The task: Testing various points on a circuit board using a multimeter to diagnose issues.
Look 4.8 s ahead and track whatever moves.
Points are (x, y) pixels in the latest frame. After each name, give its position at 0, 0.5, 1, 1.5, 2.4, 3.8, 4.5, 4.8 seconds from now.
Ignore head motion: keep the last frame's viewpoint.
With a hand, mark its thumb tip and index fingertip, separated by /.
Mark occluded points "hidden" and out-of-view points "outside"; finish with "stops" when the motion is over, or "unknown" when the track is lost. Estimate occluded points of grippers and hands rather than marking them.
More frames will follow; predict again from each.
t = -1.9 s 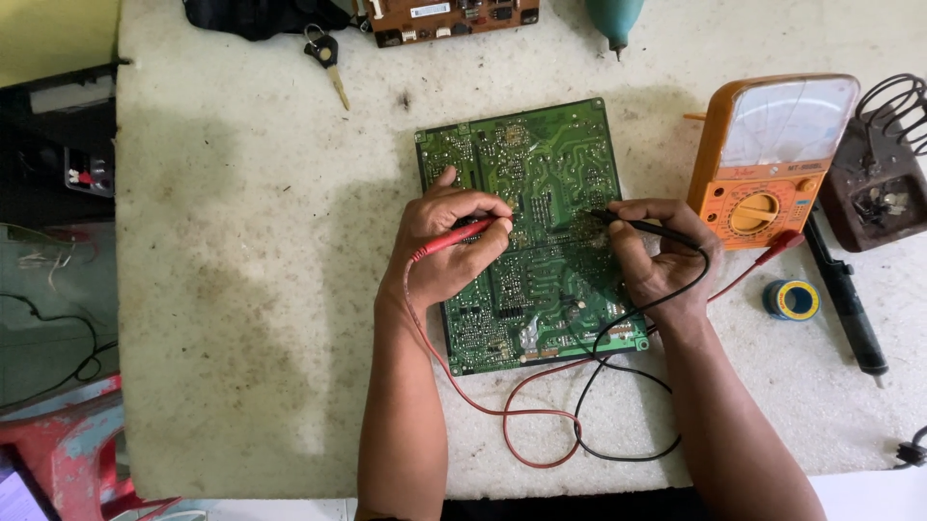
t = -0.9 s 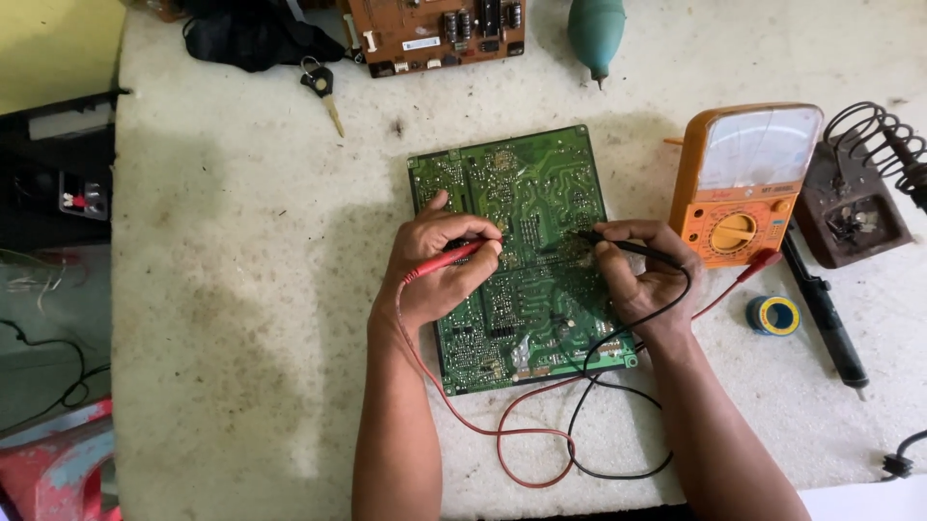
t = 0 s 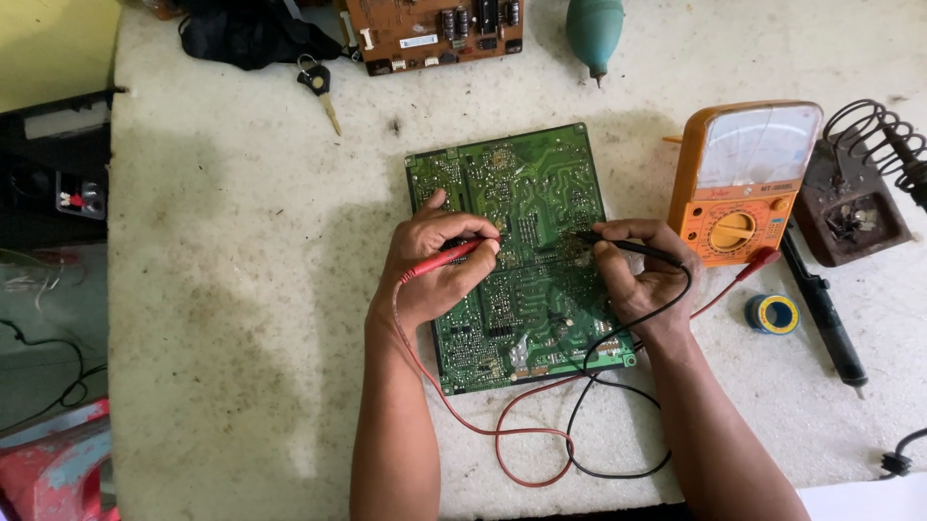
red multimeter probe: (446, 256) (445, 257) (445, 257) (445, 256) (520, 223) (520, 220) (531, 217) (532, 217)
left hand: (498, 246)/(497, 238) (497, 247)/(497, 236) (496, 245)/(498, 239) (496, 245)/(497, 236) (544, 216)/(559, 185) (545, 211)/(557, 185) (555, 212)/(571, 184) (557, 212)/(570, 185)

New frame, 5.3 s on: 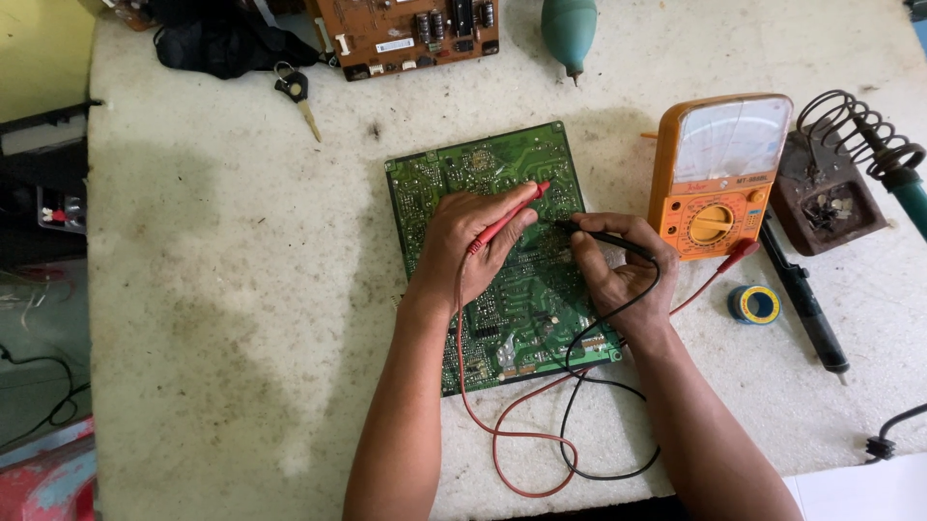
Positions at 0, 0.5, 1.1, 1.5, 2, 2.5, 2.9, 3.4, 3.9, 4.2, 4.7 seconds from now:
red multimeter probe: (508, 217) (503, 211) (512, 212) (511, 213) (511, 211) (511, 212) (511, 210) (382, 198) (338, 218) stops
black multimeter probe: (607, 237) (608, 237) (607, 237) (607, 237) (607, 236) (608, 237) (609, 237) (602, 216) (634, 227) stops
left hand: (534, 211)/(544, 183) (527, 209)/(532, 178) (524, 211)/(539, 179) (525, 210)/(540, 178) (526, 209)/(541, 178) (528, 211)/(540, 179) (528, 212)/(541, 181) (393, 189)/(398, 167) (340, 221)/(341, 182) (342, 224)/(342, 187) (338, 225)/(338, 191)
right hand: (574, 233)/(584, 220) (574, 232)/(584, 220) (574, 233)/(584, 221) (572, 233)/(584, 220) (575, 234)/(585, 223) (574, 234)/(585, 222) (574, 236)/(587, 222) (600, 216)/(594, 175) (613, 234)/(640, 202) stops

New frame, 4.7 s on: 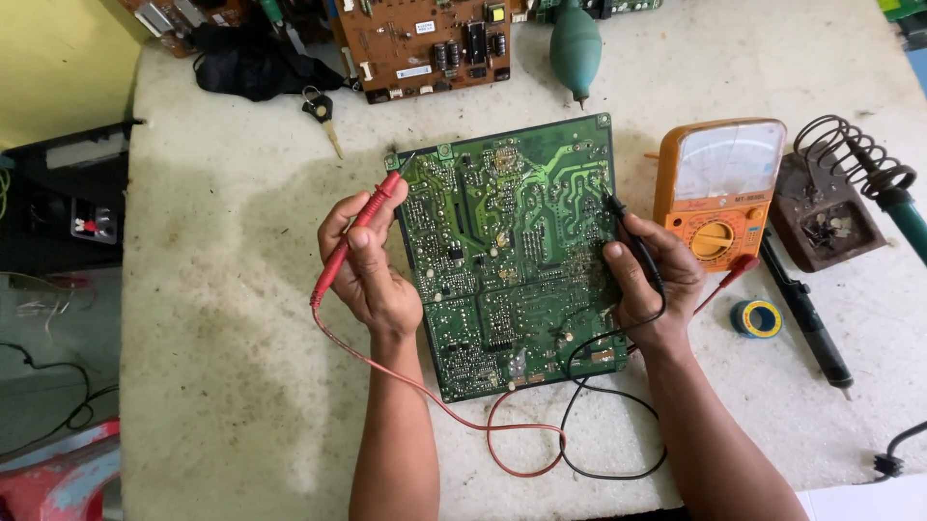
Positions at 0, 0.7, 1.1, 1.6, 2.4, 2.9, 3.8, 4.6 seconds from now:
red multimeter probe: (358, 230) (358, 225) (375, 213) (472, 226) (491, 230) (498, 225) (432, 215) (504, 236)
black multimeter probe: (632, 240) (628, 239) (598, 234) (626, 231) (613, 250) (610, 250) (633, 262) (620, 256)
left hand: (360, 234)/(360, 203) (363, 222)/(365, 193) (383, 201)/(392, 187) (499, 223)/(505, 210) (514, 225)/(522, 214) (517, 220)/(527, 200) (449, 210)/(449, 188) (528, 235)/(530, 218)
right hand: (614, 246)/(639, 219) (609, 243)/(630, 214) (586, 236)/(590, 207) (627, 233)/(611, 216) (585, 245)/(585, 237) (582, 245)/(583, 236) (602, 255)/(605, 243) (596, 251)/(594, 241)

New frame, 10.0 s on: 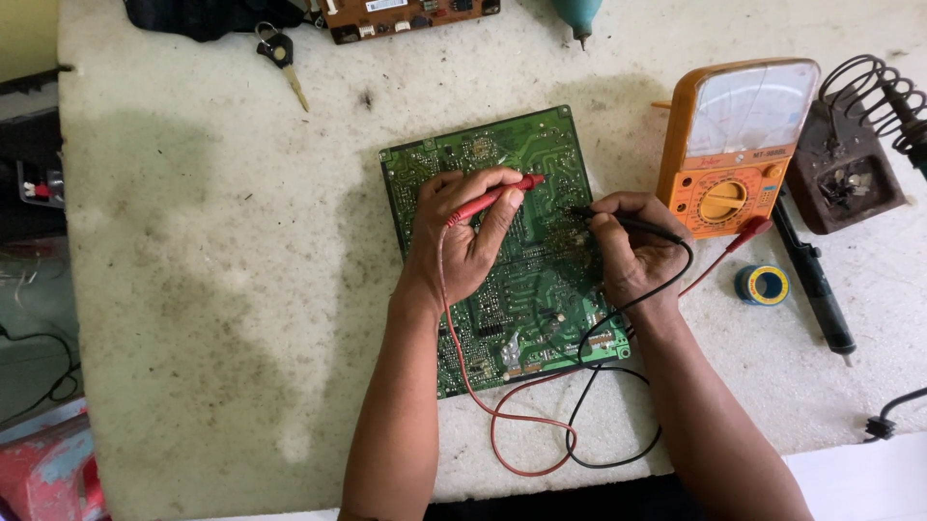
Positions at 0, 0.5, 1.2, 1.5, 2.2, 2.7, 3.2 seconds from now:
black multimeter probe: (629, 221) (629, 220) (628, 220) (628, 220) (631, 222) (664, 306) (634, 316)
right hand: (599, 213)/(597, 204) (600, 211)/(598, 203) (598, 215)/(597, 207) (597, 213)/(595, 205) (607, 214)/(598, 204) (628, 293)/(636, 284) (610, 300)/(614, 294)

